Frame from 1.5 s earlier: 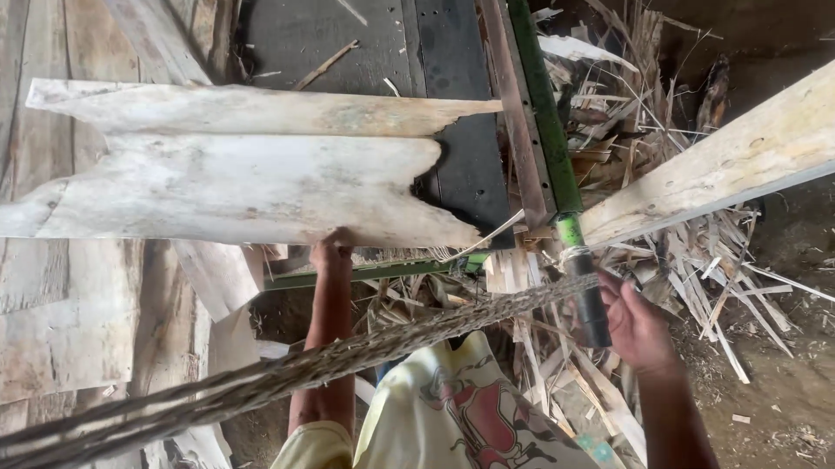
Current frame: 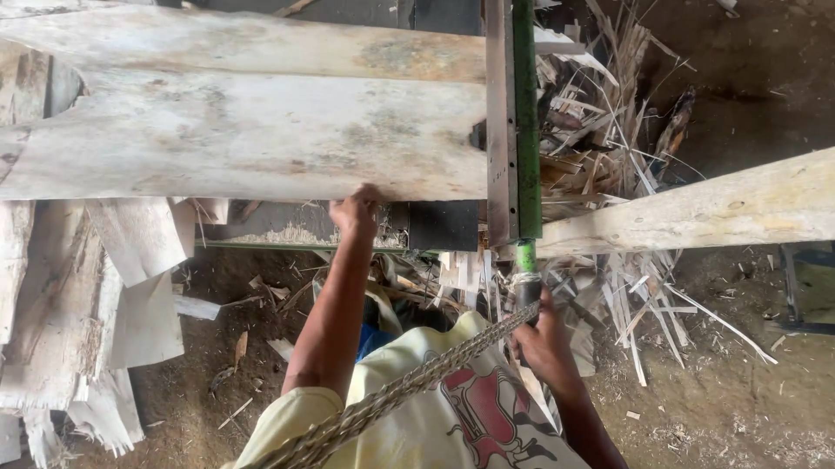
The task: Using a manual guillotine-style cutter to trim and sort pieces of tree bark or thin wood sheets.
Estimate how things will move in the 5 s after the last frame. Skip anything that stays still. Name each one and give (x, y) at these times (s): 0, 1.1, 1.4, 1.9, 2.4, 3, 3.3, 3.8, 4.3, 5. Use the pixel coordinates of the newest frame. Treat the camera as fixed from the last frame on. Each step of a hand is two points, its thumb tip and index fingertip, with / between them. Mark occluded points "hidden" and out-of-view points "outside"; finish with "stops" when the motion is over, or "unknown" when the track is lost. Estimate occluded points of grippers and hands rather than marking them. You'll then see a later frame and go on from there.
large notched wood veneer sheet: (261, 111) (277, 113) (273, 117) (269, 115) (272, 108) (302, 151) (302, 151) (302, 151) (302, 151) (204, 332)
green cutter blade lever with black handle: (524, 130) (520, 149) (521, 147) (520, 133) (522, 137) (534, 142) (527, 139) (537, 178) (626, 247) (535, 200)
left hand: (362, 189)/(353, 187) (369, 187)/(348, 192) (369, 192)/(340, 200) (373, 185)/(360, 183) (370, 186)/(348, 187) (568, 285)/(565, 273) (557, 298)/(537, 282) (575, 289)/(556, 275) (563, 293)/(545, 279) (325, 313)/(347, 307)
right hand: (514, 326)/(524, 282) (504, 315)/(519, 282) (504, 320)/(522, 287) (498, 315)/(518, 284) (498, 311)/(519, 284) (502, 310)/(519, 288) (506, 312)/(522, 289) (515, 301)/(532, 279) (600, 264)/(609, 270) (513, 316)/(521, 305)

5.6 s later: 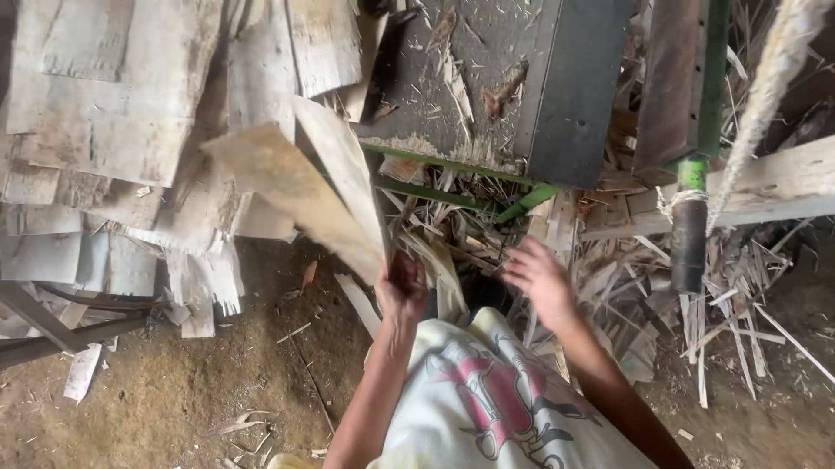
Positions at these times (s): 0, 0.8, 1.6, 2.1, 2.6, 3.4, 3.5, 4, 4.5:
large notched wood veneer sheet: (326, 182) (377, 66) (458, 68) (480, 73) (492, 62) outside outside outside (351, 1)
left hand: (385, 253)/(393, 251) (428, 349)/(357, 325) (486, 127)/(493, 98) (398, 204)/(359, 189) (426, 171)/(426, 172) outside outside outside (345, 93)/(353, 91)
right hand: (546, 252)/(526, 237) (390, 136)/(397, 154) (474, 198)/(452, 195) (457, 214)/(459, 209) (474, 180)/(487, 190) outside outside outside (461, 131)/(443, 111)

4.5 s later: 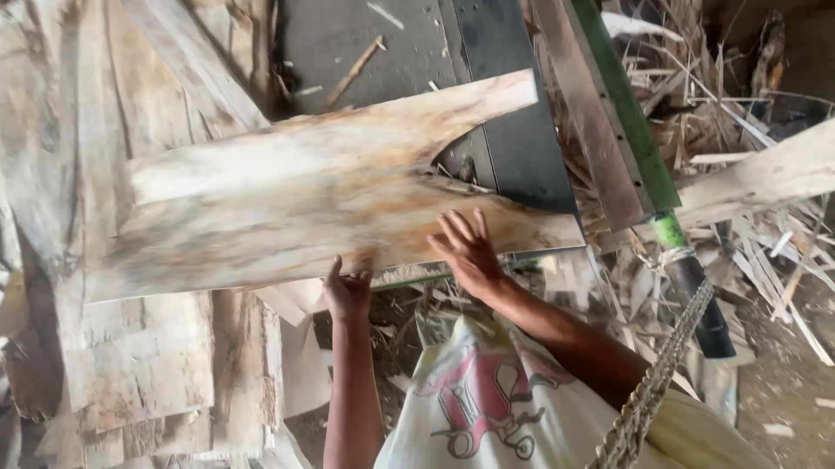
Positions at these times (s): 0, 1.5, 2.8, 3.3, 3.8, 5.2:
large notched wood veneer sheet: (313, 202) (300, 234) (333, 168) (418, 110) (427, 123) (450, 123)
left hand: (336, 256)/(342, 250) (338, 296)/(320, 291) (383, 275)/(361, 249) (399, 268)/(398, 267) (425, 283)/(414, 273) (395, 311)/(404, 312)
right hand: (456, 243)/(432, 233) (492, 343)/(498, 344) (480, 191)/(483, 177) (552, 196)/(561, 180) (574, 258)/(577, 257) (582, 257)/(589, 250)

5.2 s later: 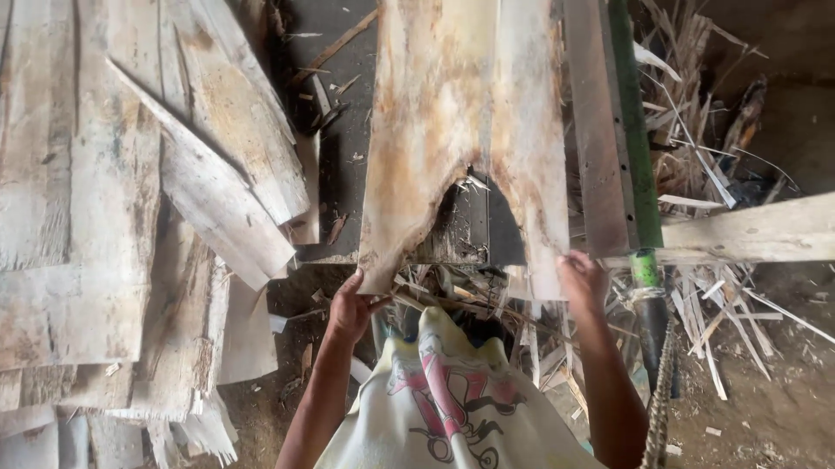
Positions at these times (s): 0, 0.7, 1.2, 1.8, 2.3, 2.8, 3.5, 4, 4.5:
large notched wood veneer sheet: (467, 91) (490, 85) (495, 83) (504, 92) (519, 93) (519, 93) (484, 95) (455, 105) (447, 115)
green cutter blade lever with black handle: (637, 163) (661, 161) (658, 167) (650, 173) (707, 166) (634, 169) (654, 163) (646, 152) (646, 152)
left hand: (366, 275)/(375, 278) (401, 255)/(397, 244) (405, 225)/(402, 215) (439, 227)/(425, 216) (817, 333)/(830, 318) (694, 311)/(694, 306) (409, 201)/(386, 191) (374, 265)/(370, 266) (374, 281)/(366, 265)
right hand: (564, 261)/(572, 256) (649, 349)/(678, 274) (632, 335)/(673, 274) (633, 321)/(669, 271) (683, 320)/(678, 310) (621, 322)/(620, 317) (647, 314)/(647, 300) (564, 296)/(565, 286) (518, 269)/(542, 245)

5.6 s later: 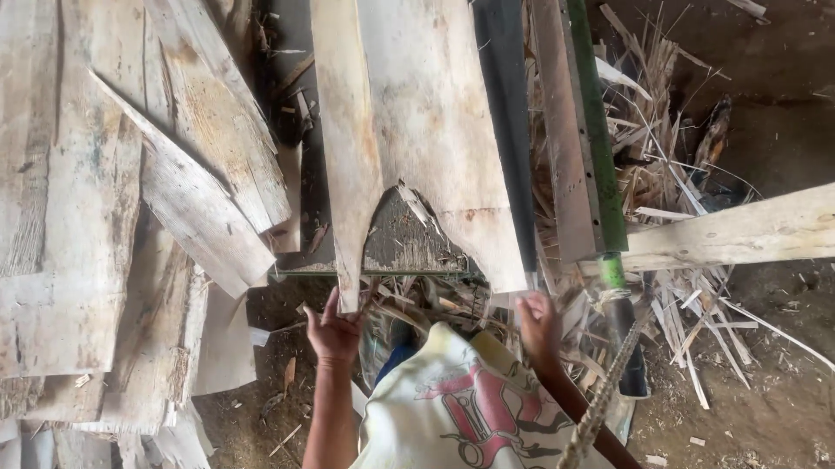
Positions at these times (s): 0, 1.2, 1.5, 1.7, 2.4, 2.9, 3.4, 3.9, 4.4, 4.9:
large notched wood veneer sheet: (411, 104) (472, 125) (473, 122) (469, 109) (475, 110) (482, 110) (547, 107) (547, 107) (484, 105) (465, 99)
green cutter blade lever with black handle: (600, 163) (600, 163) (611, 167) (607, 169) (606, 167) (603, 175) (646, 172) (594, 158) (622, 162) (609, 164)
left hand: (304, 306)/(339, 287) (392, 263)/(376, 236) (393, 259)/(376, 232) (400, 241)/(380, 216) (398, 223)/(383, 197) (397, 219)/(372, 201) (707, 316)/(719, 306) (647, 307)/(643, 309) (416, 241)/(374, 227) (394, 232)/(381, 224)
right hand: (514, 302)/(522, 294) (634, 296)/(605, 287) (617, 349)/(621, 275) (600, 335)/(624, 280) (600, 320)/(618, 278) (591, 316)/(615, 273) (630, 319)/(627, 322) (595, 328)/(594, 313) (638, 332)/(612, 298) (547, 268)/(547, 267)

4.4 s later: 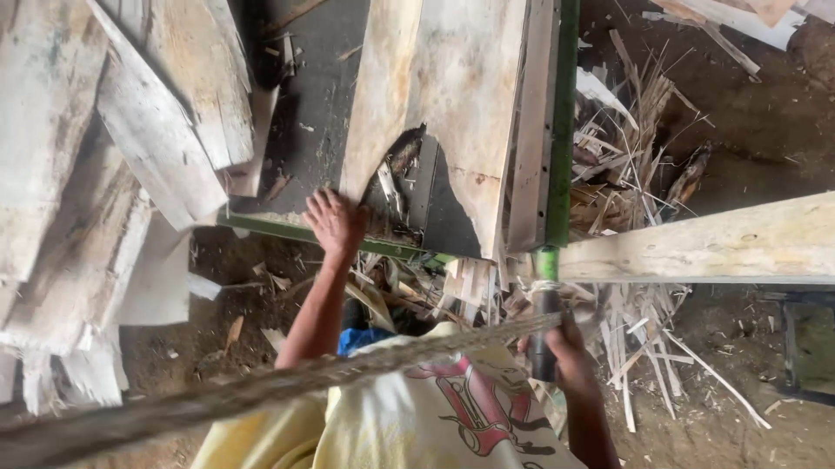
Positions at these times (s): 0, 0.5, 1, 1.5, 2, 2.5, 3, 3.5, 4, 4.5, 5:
large notched wood veneer sheet: (441, 78) (419, 65) (378, 75) (392, 79) (409, 62) (408, 62) (404, 52) (399, 53) (385, 71) (398, 72) (368, 74)
long narrow veneer strip: hidden hidden (456, 141) (468, 186) (473, 185) (477, 193) (454, 172) (465, 179) (473, 186) (525, 415) hidden
left hand: (366, 210)/(325, 188) (345, 197)/(334, 187) (323, 215)/(313, 184) (426, 205)/(422, 179) (428, 203)/(426, 177) (430, 198)/(425, 174) (426, 201)/(422, 175) (427, 200)/(421, 174) (439, 181)/(429, 156) (443, 179)/(434, 153) (383, 184)/(386, 197)
right hand: (544, 328)/(533, 295) (488, 261)/(491, 262) (425, 281)/(435, 284) (454, 290)/(454, 295) (457, 290)/(455, 294) (459, 292)/(459, 295) (423, 262)/(421, 266) (445, 273)/(450, 283) (464, 289)/(460, 291) (499, 418)/(504, 415) (454, 342)/(455, 333)

